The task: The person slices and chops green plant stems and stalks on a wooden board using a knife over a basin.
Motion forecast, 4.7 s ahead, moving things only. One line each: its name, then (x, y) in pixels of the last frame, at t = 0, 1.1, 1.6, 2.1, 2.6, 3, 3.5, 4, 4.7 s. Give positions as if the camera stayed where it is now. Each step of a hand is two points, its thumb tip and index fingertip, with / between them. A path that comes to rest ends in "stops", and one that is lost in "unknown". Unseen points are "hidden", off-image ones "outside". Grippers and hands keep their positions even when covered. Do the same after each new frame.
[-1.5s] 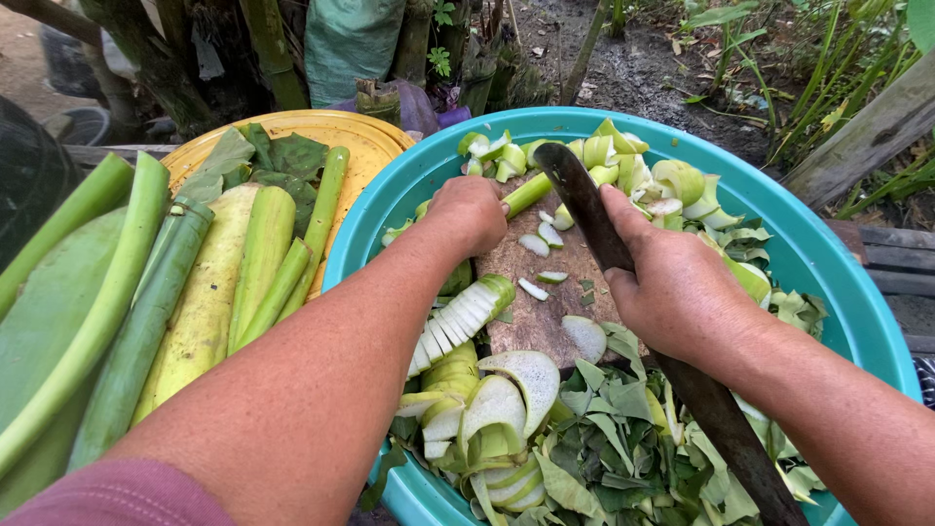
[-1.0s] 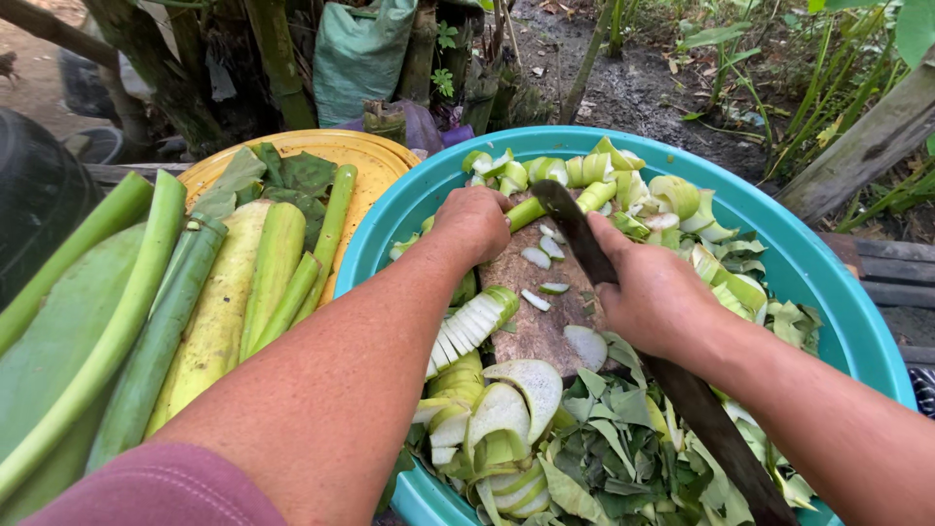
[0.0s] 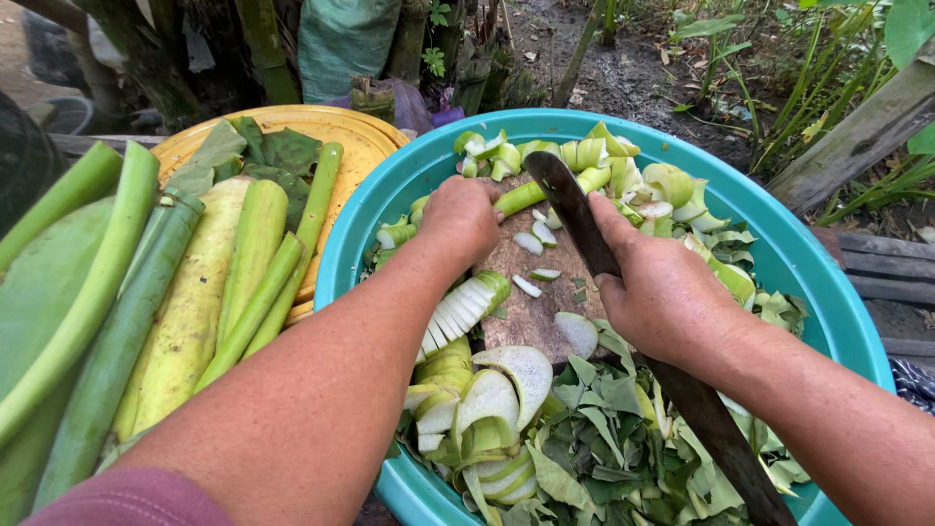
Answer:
machete with black handle: (672, 373) (647, 363) (661, 361) (668, 371) (647, 356) (659, 367) (650, 359) (640, 331) (649, 336)
left hand: (497, 219)/(501, 199) (496, 224)/(501, 197) (491, 209)/(497, 191) (500, 207)/(505, 197) (501, 208)/(495, 201) (497, 211)/(486, 184) (487, 224)/(499, 196) (507, 214)/(499, 191) (512, 207)/(507, 189)
right hand: (605, 282)/(602, 189) (588, 282)/(572, 200) (605, 278)/(596, 193) (600, 277)/(590, 193) (580, 273)/(555, 193) (598, 280)/(581, 189) (581, 276)/(558, 199) (583, 263)/(576, 243) (594, 252)/(573, 168)

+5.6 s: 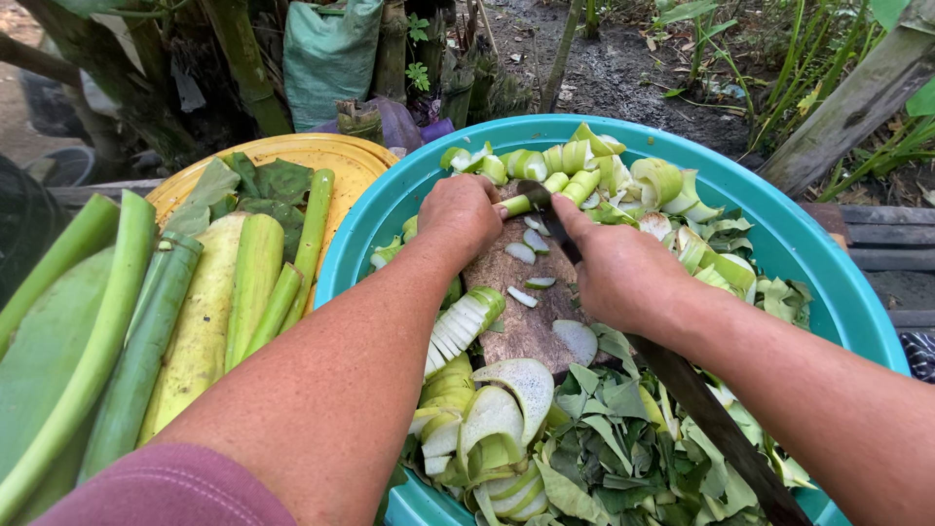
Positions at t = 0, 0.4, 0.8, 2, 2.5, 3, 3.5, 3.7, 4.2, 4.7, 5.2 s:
machete with black handle: (657, 357) (660, 346) (635, 339) (644, 345) (657, 354) (654, 349) (649, 352) (655, 359) (631, 344) (633, 348) (638, 351)
left hand: (507, 215)/(497, 204) (501, 205)/(492, 201) (503, 207)/(494, 203) (482, 216)/(487, 193) (488, 213)/(477, 203) (497, 207)/(495, 194) (491, 214)/(489, 201) (494, 213)/(487, 199) (491, 210)/(484, 202) (484, 213)/(476, 201) (480, 211)/(462, 201)
right hand: (597, 267)/(562, 189) (597, 257)/(575, 172) (574, 260)/(544, 186) (569, 258)/(550, 188) (585, 257)/(561, 181) (582, 259)/(559, 185) (577, 262)/(551, 189) (576, 263)/(551, 183) (552, 262)/(521, 185) (557, 255)/(532, 183) (566, 266)/(538, 192)

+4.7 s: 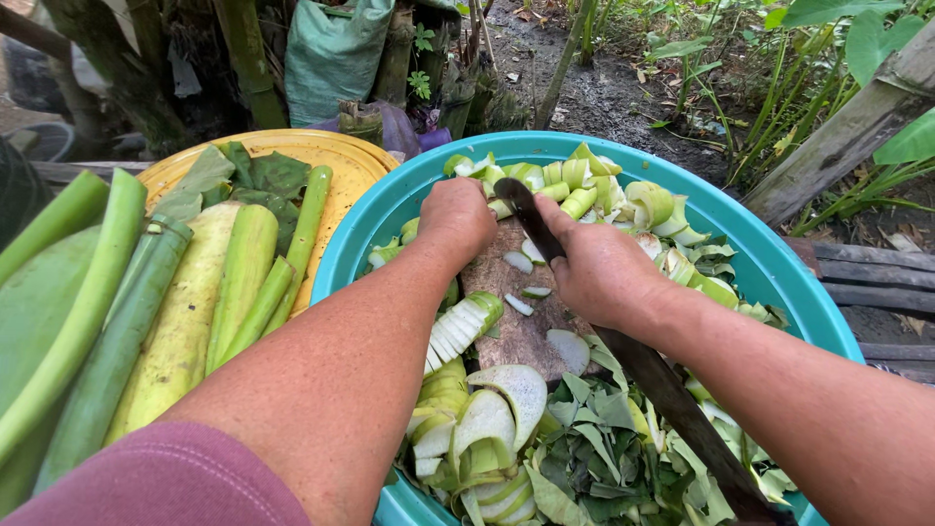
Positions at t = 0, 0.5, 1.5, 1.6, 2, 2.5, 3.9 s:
machete with black handle: (631, 357) (636, 360) (642, 360) (637, 356) (629, 354) (637, 362) (610, 341)
small pale green stem: (533, 199) (530, 196) (510, 200) (505, 199) (527, 193) (531, 192) (529, 184)
left hand: (490, 218)/(483, 206) (485, 216)/(467, 205) (492, 198)/(477, 189) (492, 198)/(480, 194) (494, 228)/(482, 199) (486, 212)/(477, 203) (472, 207)/(465, 180)
right hand: (563, 262)/(542, 191) (572, 273)/(548, 200) (574, 267)/(555, 191) (571, 266)/(553, 191) (563, 267)/(541, 195) (564, 272)/(547, 197) (541, 256)/(520, 184)

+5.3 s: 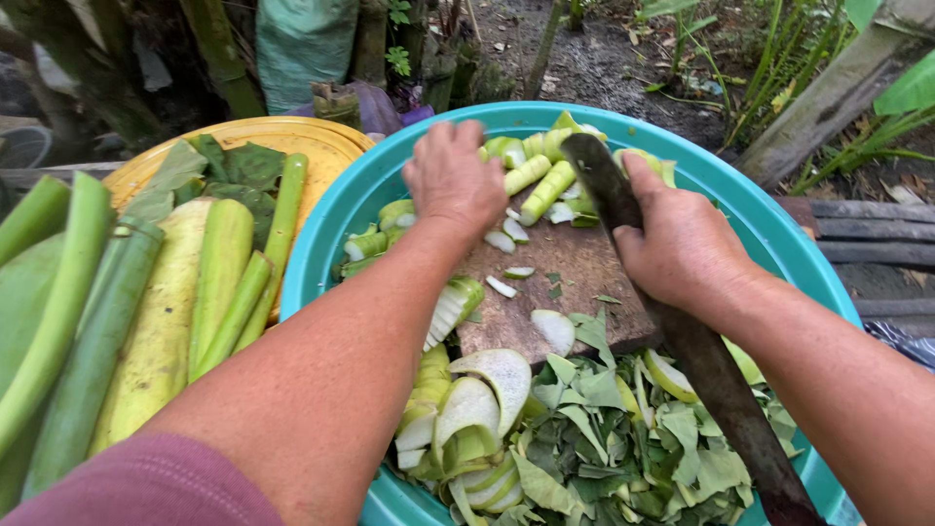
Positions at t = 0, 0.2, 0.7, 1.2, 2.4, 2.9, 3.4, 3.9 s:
machete with black handle: (687, 333) (706, 338) (664, 332) (660, 331) (589, 352) (549, 340) (624, 314) (713, 374)
left hand: (502, 166)/(481, 136) (600, 182)/(594, 130) (512, 213)/(525, 160) (469, 208)/(447, 169) (420, 223)/(408, 173) (312, 244)/(302, 223) (452, 291)/(424, 231) (484, 243)/(451, 204)
right hand: (621, 232)/(631, 146) (650, 236)/(653, 175) (597, 239)/(584, 216) (580, 234)/(577, 215) (492, 265)/(473, 232) (452, 266)/(445, 233) (539, 235)/(543, 213) (664, 341)/(663, 318)

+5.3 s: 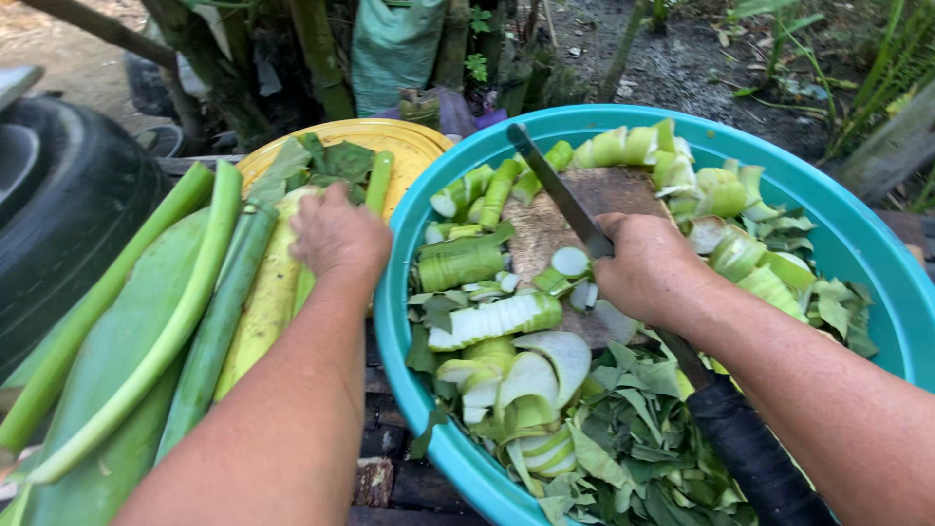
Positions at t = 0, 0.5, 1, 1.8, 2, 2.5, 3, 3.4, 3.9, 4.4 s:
machete with black handle: (657, 314) (636, 315) (631, 316) (625, 306) (627, 308) (651, 303) (770, 326) (761, 327) (755, 316) (748, 325)
thick ridged light green stalk: (304, 289) (304, 289) (304, 289) (314, 260) (320, 272) (341, 130) (509, 200) (522, 208) (481, 213) (478, 210)
long thin green stalk: (377, 187) (348, 253) (350, 256) (358, 259) stops
short thin green stalk: hidden (338, 273) (371, 274) (365, 281) stops
left hand: (370, 210)/(344, 191) (339, 322)/(319, 284) (358, 291)/(357, 281) (349, 267)/(304, 241) (340, 271)/(305, 251) (371, 154)/(358, 84) (596, 216)/(589, 158) (570, 228)/(550, 182) (574, 243)/(581, 189) (611, 217)/(597, 177)
right hand: (603, 265)/(589, 232) (586, 264)/(576, 230) (584, 266)/(575, 231) (576, 264)/(572, 226) (577, 268)/(572, 230) (599, 256)/(601, 243) (724, 270)/(725, 258) (720, 270)/(726, 249) (711, 273)/(713, 242) (708, 272)/(713, 251)

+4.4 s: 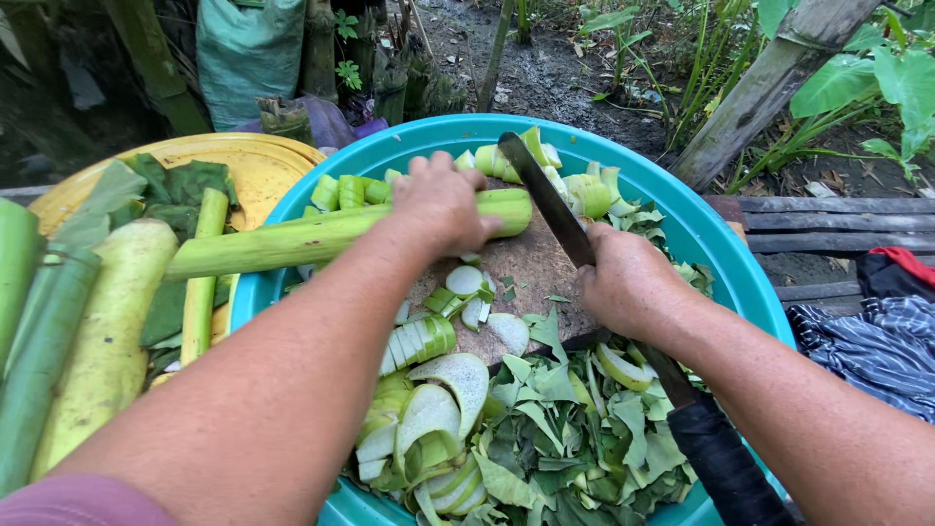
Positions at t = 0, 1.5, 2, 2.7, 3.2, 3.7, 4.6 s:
machete with black handle: (625, 319) (616, 344) (614, 328) (602, 325) (606, 329) (603, 325) (627, 345)
thick ridged light green stalk: (348, 234) (359, 247) (449, 241) (332, 224) (334, 233) (334, 252) (342, 241)
left hand: (493, 226)/(476, 186) (518, 243)/(487, 194) (534, 237)/(497, 189) (512, 227)/(474, 186) (509, 221)/(480, 187) (508, 224)/(484, 181) (489, 182)/(468, 197)
right hand: (587, 273)/(589, 252) (577, 290)/(558, 201) (597, 293)/(581, 199) (568, 282)/(562, 191) (575, 290)/(568, 201) (559, 270)/(548, 219) (590, 297)/(556, 200)

